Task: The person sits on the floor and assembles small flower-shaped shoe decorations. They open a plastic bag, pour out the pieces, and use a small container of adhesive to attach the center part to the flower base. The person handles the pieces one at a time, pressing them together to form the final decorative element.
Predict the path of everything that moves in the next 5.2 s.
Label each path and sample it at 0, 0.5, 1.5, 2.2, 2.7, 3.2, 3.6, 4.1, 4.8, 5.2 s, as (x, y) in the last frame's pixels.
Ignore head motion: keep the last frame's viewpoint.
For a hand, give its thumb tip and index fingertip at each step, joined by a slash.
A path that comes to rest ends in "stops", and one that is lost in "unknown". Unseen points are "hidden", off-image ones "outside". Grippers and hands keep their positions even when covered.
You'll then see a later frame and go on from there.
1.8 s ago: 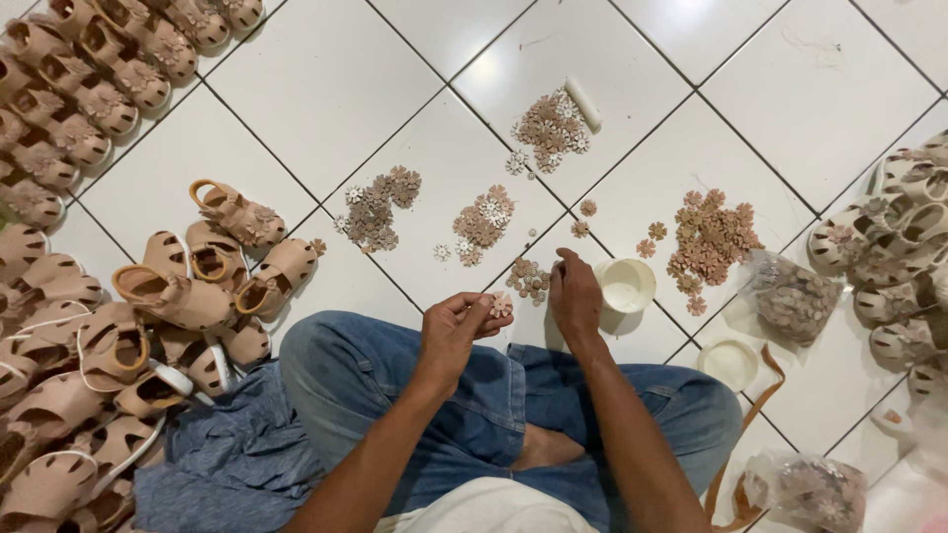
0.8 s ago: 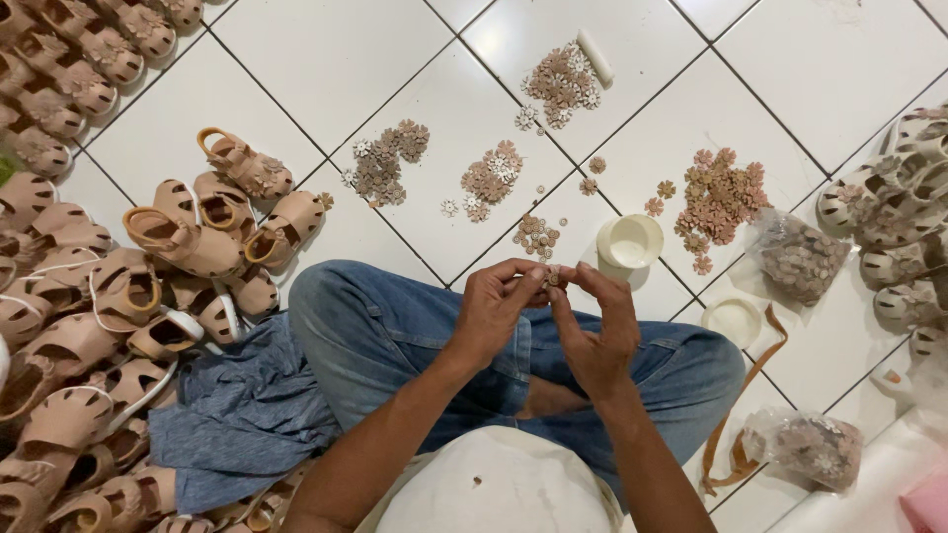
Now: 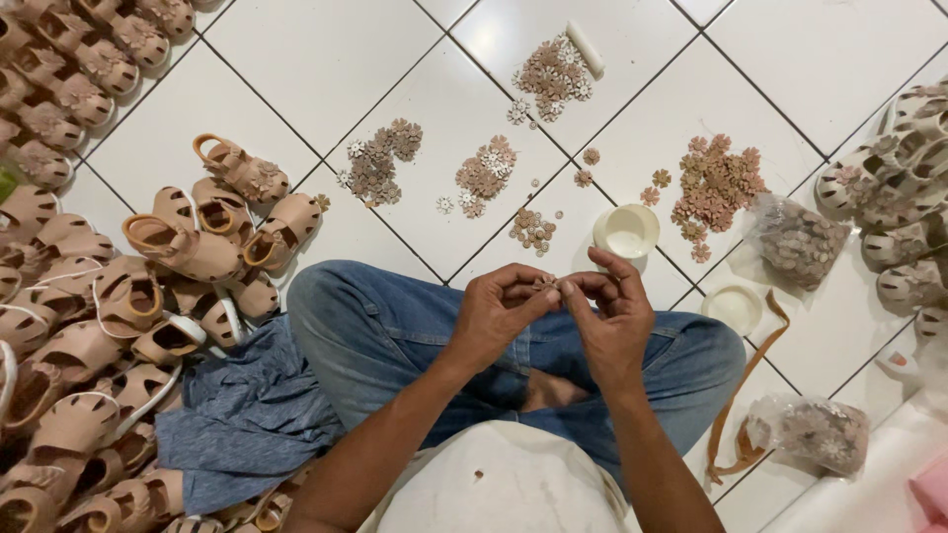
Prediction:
pink flower decoration: (550, 286) (551, 296) (556, 164) stops
pink flower decoration: hidden hidden hidden hidden (486, 231) (508, 259) (507, 259) (529, 259) (536, 262) (537, 265)
left hand: (549, 296)/(553, 284) (547, 293)/(551, 291) (492, 258)/(487, 279) (448, 230)/(448, 225) (482, 220)/(481, 211) (503, 245)/(510, 242) (496, 249)/(506, 247) (516, 253)/(528, 245) (528, 260)/(540, 252) (526, 263)/(536, 254)
right hand: (568, 288)/(591, 253) (564, 293)/(584, 263) (581, 159)/(587, 132) (444, 188)/(444, 154) (490, 213)/(497, 191) (596, 246)/(621, 227) (597, 247)/(620, 233) (579, 279)/(584, 261) (539, 280)/(540, 259) (540, 289)/(546, 272)

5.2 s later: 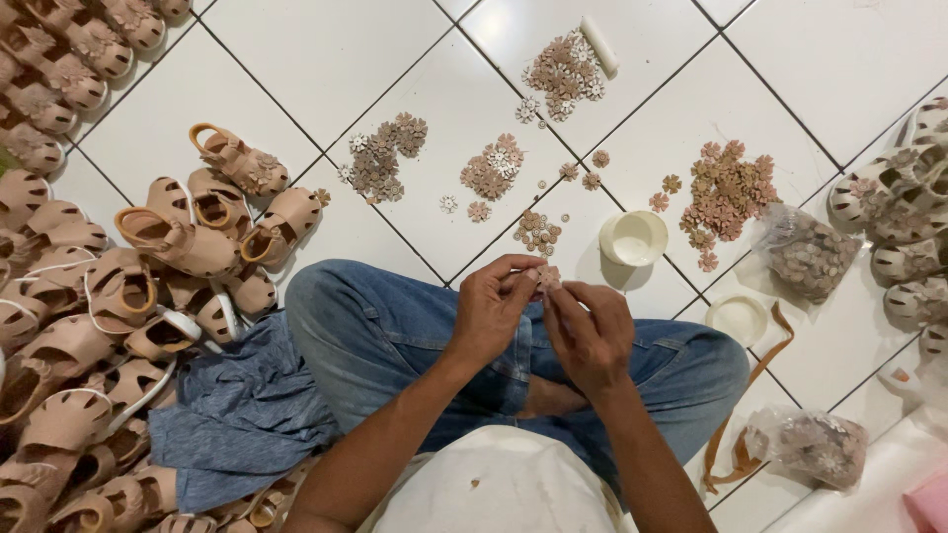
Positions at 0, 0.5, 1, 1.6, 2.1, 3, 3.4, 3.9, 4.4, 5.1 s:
pink flower decoration: (547, 277) (516, 264) (501, 261) (515, 261) (523, 259) (537, 269) (544, 276) (544, 276) (541, 279) (551, 285)
small round flower center: (564, 218) (564, 218) (564, 218) (564, 218) (561, 236) (555, 276) (548, 272) (545, 273) hidden hidden
left hand: (535, 273)/(546, 263) (503, 260)/(514, 252) (486, 256)/(498, 248) (502, 255)/(514, 249) (508, 255)/(520, 248) (522, 262)/(535, 255) (529, 268)/(544, 261) (535, 270)/(549, 264) (534, 273)/(549, 266) (545, 283)/(551, 273)
right hand: (549, 302)/(557, 286) (575, 259)/(593, 229) (542, 241)/(554, 211) (558, 230)/(567, 205) (556, 216)/(557, 194) (562, 282)/(596, 241) (561, 274)/(596, 236) (551, 287)/(586, 252) (549, 287)/(578, 253) (579, 287)/(608, 250)

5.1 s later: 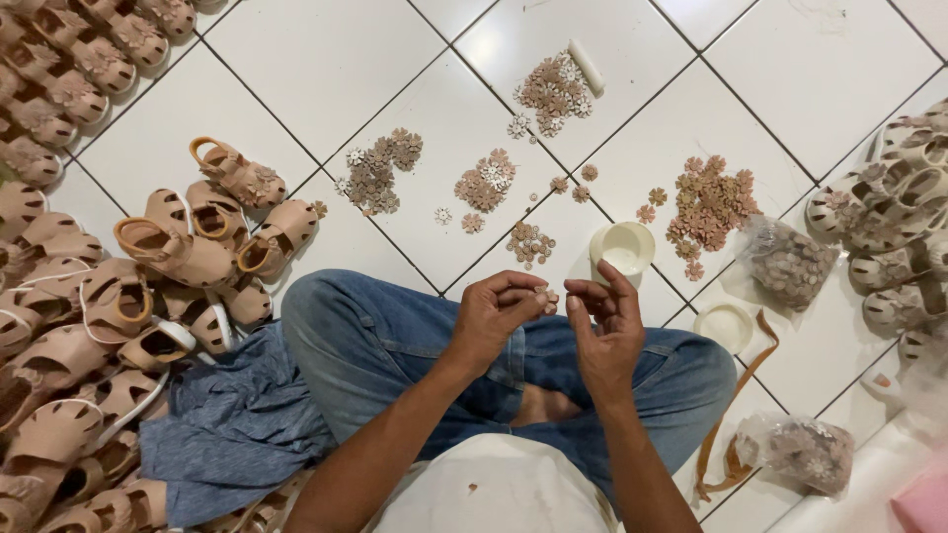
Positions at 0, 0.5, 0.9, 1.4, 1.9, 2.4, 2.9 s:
pink flower decoration: (547, 299) (541, 297) (545, 303) (544, 302) (542, 246) (544, 174) (543, 176)
left hand: (540, 297)/(546, 287) (525, 283)/(544, 285) (539, 299)/(544, 286) (537, 289)/(544, 276) (528, 219)/(546, 228) (549, 144)/(551, 161) (527, 163)/(523, 151)
right hand: (573, 301)/(601, 265) (573, 298)/(597, 264) (564, 298)/(589, 260) (559, 299)/(586, 259) (641, 287)/(673, 260) (671, 296)/(702, 278) (668, 296)/(700, 278)

